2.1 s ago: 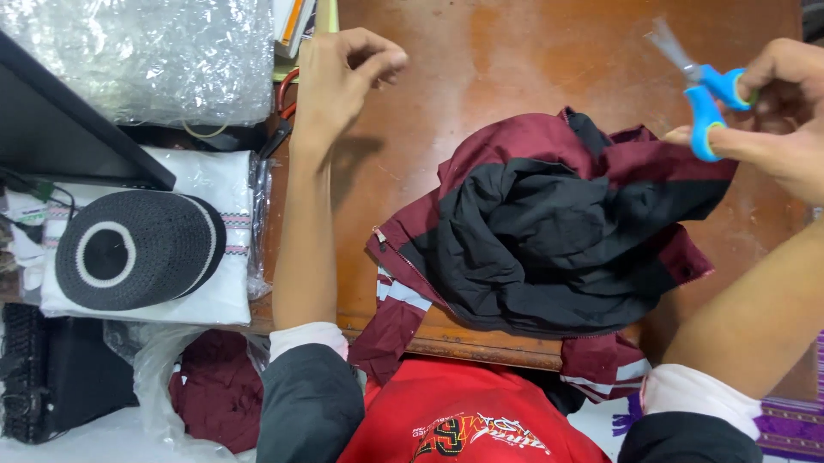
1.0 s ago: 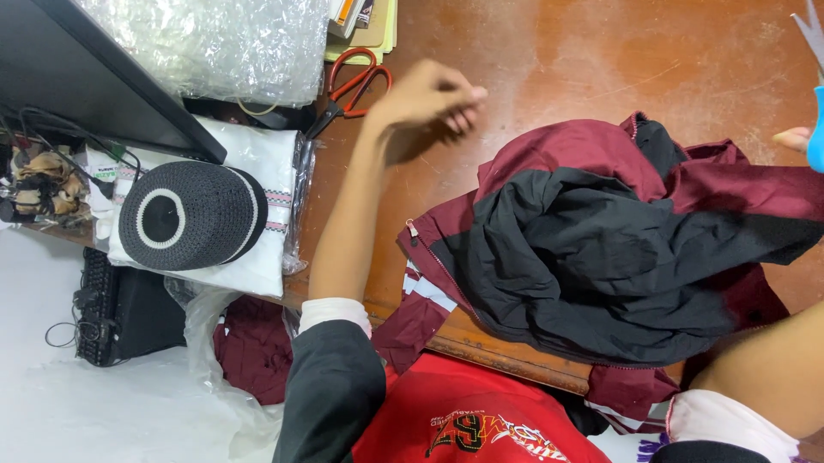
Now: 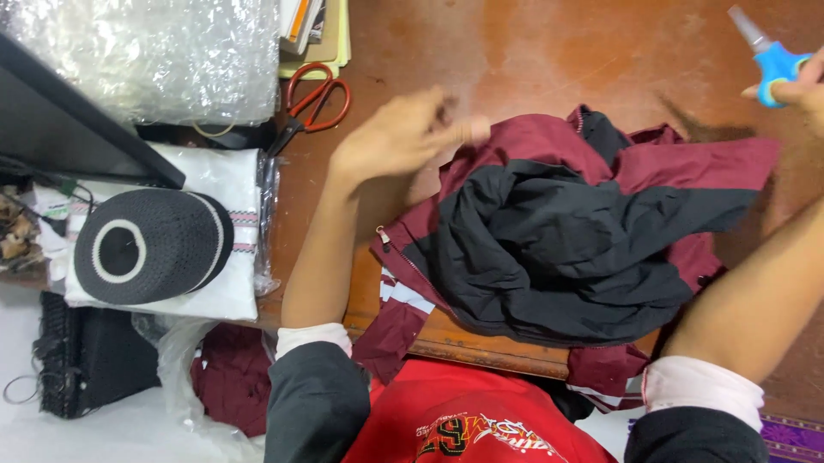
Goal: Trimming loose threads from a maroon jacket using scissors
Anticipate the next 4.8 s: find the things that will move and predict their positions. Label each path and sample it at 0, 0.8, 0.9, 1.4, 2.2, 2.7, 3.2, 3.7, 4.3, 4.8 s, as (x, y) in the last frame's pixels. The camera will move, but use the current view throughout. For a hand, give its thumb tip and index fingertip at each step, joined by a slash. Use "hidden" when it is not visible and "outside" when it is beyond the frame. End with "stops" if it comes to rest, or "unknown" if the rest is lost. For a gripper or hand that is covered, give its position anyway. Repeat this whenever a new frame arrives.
maroon jacket with black lining: (547, 240) (552, 231) (552, 232) (548, 227) (550, 224) (559, 203) (557, 214) (550, 206) (556, 216) (567, 232)
small blue-handled scissors: (772, 60) (724, 112) stops
left hand: (482, 140)/(463, 116) (505, 94)/(511, 123) (506, 99)/(516, 124) (477, 60)/(504, 67) (493, 59)/(501, 137) (474, 83)/(461, 105) (512, 104)/(513, 110) (437, 175)/(423, 149) (485, 126)/(498, 67) (514, 131)/(527, 90)
right hand: (769, 84)/(807, 105) (585, 122)/(595, 33) (517, 162)/(512, 91) (545, 143)/(570, 121) (544, 135)/(563, 102) (609, 111)/(593, 84) (540, 158)/(533, 124) (580, 88)/(617, 104) (650, 136)/(653, 97) (543, 133)/(545, 114)

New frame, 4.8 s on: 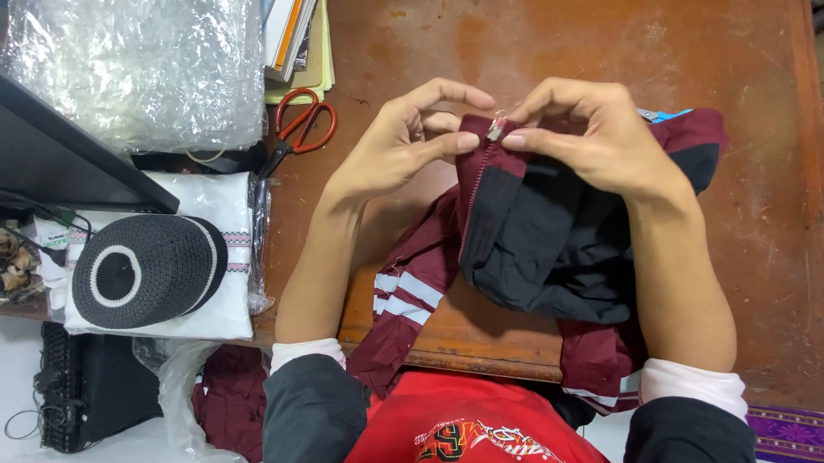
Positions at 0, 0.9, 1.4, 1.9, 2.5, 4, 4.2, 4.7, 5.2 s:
maroon jacket with black lining: (541, 238) (584, 200) (506, 235) (510, 257) (495, 268) stops
small blue-handled scissors: (662, 116) (662, 116) (662, 116) (662, 116) (662, 116) (678, 152) (684, 158) (593, 189) (585, 191)
left hand: (476, 145)/(486, 107) (525, 246)/(539, 210) (424, 166)/(415, 145) (456, 205)/(454, 188) (546, 182)/(528, 176) (520, 161)/(509, 175) (518, 162)/(510, 177) (521, 160)/(519, 172) (524, 161)/(524, 172)
right hand: (507, 146)/(507, 128) outside/(818, 62) (750, 147)/(767, 153) (644, 157)/(682, 155) (629, 179)/(642, 169) (682, 175)/(701, 159) (688, 180)/(711, 162) (632, 220)/(648, 188) (626, 218)/(653, 193)

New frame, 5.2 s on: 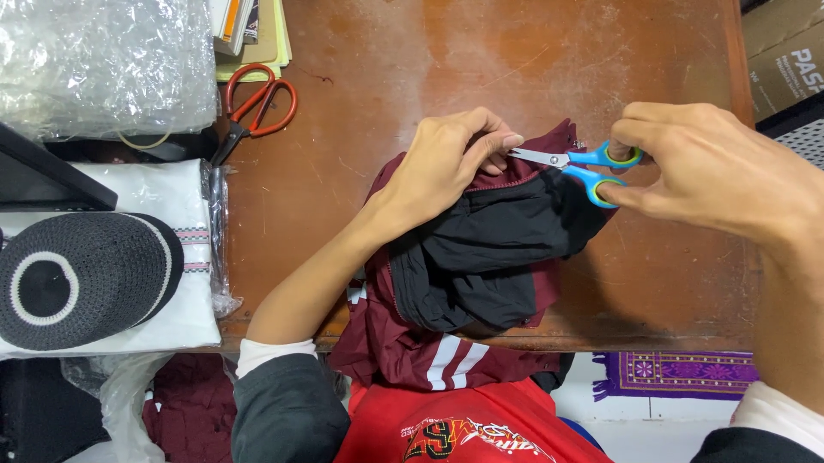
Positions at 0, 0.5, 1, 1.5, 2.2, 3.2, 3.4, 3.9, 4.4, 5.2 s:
maroon jacket with black lining: (474, 251) (465, 251) (465, 251) (463, 257) (475, 254) (484, 246) (499, 237) (504, 198) (491, 211) (509, 224)
small blue-handled scissors: (582, 165) (617, 122) (620, 87) (600, 124) (681, 117) stops
left hand: (512, 137)/(511, 149) (466, 82)/(451, 112) (305, 66)/(293, 19) (450, 169)/(447, 159) (507, 154)/(511, 156) (507, 205)/(485, 203) (496, 250)/(465, 237) (445, 147)/(449, 135) (451, 164)/(446, 147) (516, 269)/(490, 226)
right hand: (604, 191)/(627, 167) (638, 145)/(659, 130) (627, 114)/(639, 110) (616, 144)/(620, 131) (544, 166)/(545, 160) (613, 142)/(637, 112) (672, 100)/(712, 90) (749, 80)/(777, 97) (711, 144)/(748, 133) (587, 157)/(587, 162)

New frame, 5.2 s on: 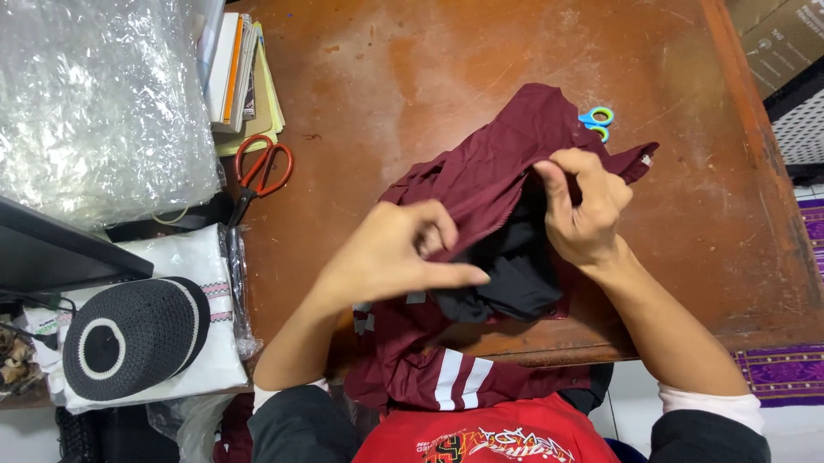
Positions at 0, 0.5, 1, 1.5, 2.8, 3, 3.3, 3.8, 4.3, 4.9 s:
maroon jacket with black lining: (489, 238) (473, 240) (485, 235) (500, 238) (493, 231) (489, 232) (487, 237) (486, 238) (483, 241) (490, 243)
left hand: (475, 282)/(449, 244) (393, 216)/(394, 180) (430, 238)/(416, 215) (499, 258)/(480, 265) (434, 235)/(413, 202) (408, 252)/(394, 228) (403, 240)/(394, 224) (395, 229)/(384, 235) (410, 243)/(356, 232) (404, 256)/(402, 216)
right hand: (539, 163)/(543, 167) (578, 142)/(572, 156) (591, 116)/(589, 132) (622, 83)/(620, 111) (484, 188)/(483, 171) (509, 175)/(507, 179) (529, 214)/(529, 209) (522, 213)/(504, 215) (523, 270)/(516, 262) (527, 230)/(519, 218)

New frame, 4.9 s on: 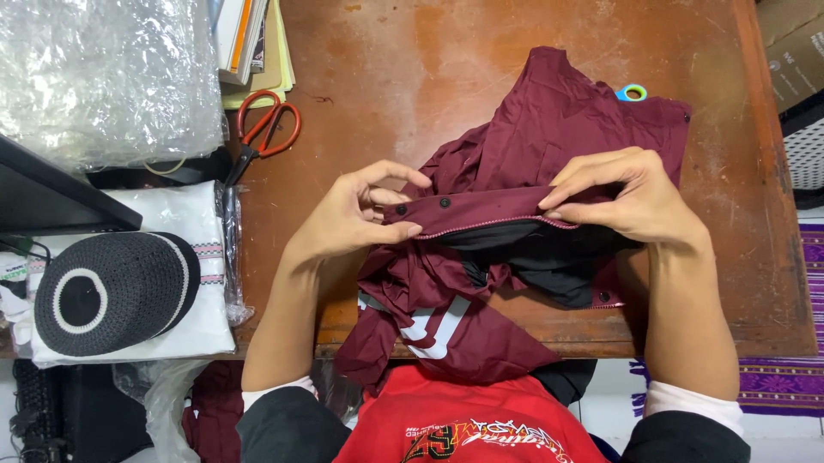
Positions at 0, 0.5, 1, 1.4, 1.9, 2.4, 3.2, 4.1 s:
maroon jacket with black lining: (512, 229) (521, 234) (534, 240) (531, 232) (532, 223) (525, 224) (512, 224) (513, 233)
left hand: (421, 233)/(423, 191) (463, 235)/(457, 208) (501, 204)/(498, 191) (511, 193)/(517, 184) (515, 175)/(519, 174) (465, 126)/(460, 141) (462, 214)/(452, 193) (444, 164)/(430, 148)
right hand: (551, 219)/(546, 206) (545, 224)/(538, 211) (523, 203)/(520, 192) (524, 178)/(524, 166) (529, 172)/(530, 158) (533, 170)/(539, 156) (548, 172)/(558, 159) (563, 200)/(554, 195)

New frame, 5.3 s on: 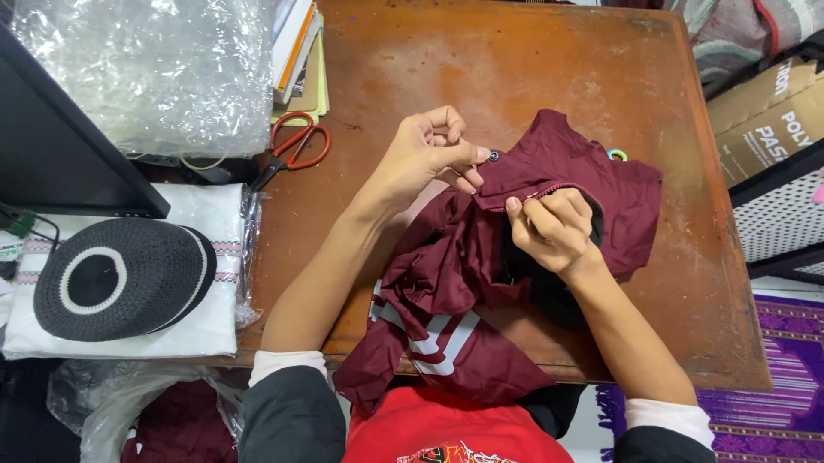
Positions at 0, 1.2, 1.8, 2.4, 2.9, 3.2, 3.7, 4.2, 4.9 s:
maroon jacket with black lining: (502, 251) (539, 239) (530, 238) (532, 235) stops
left hand: (486, 156)/(457, 143) (495, 176)/(506, 123) (502, 186)/(519, 132) (505, 171)/(509, 128) (515, 160)/(521, 140) (513, 166)/(524, 163) (515, 160)/(525, 153) (520, 158)/(526, 154) (504, 132)/(505, 145)
right hand: (521, 191)/(518, 216) (542, 151)/(539, 174) (534, 166)/(531, 180) (521, 164)/(521, 138) (526, 163)/(522, 155) (523, 171)/(524, 165) (519, 169)/(519, 166) (522, 161)/(519, 161) (527, 160)/(523, 161)

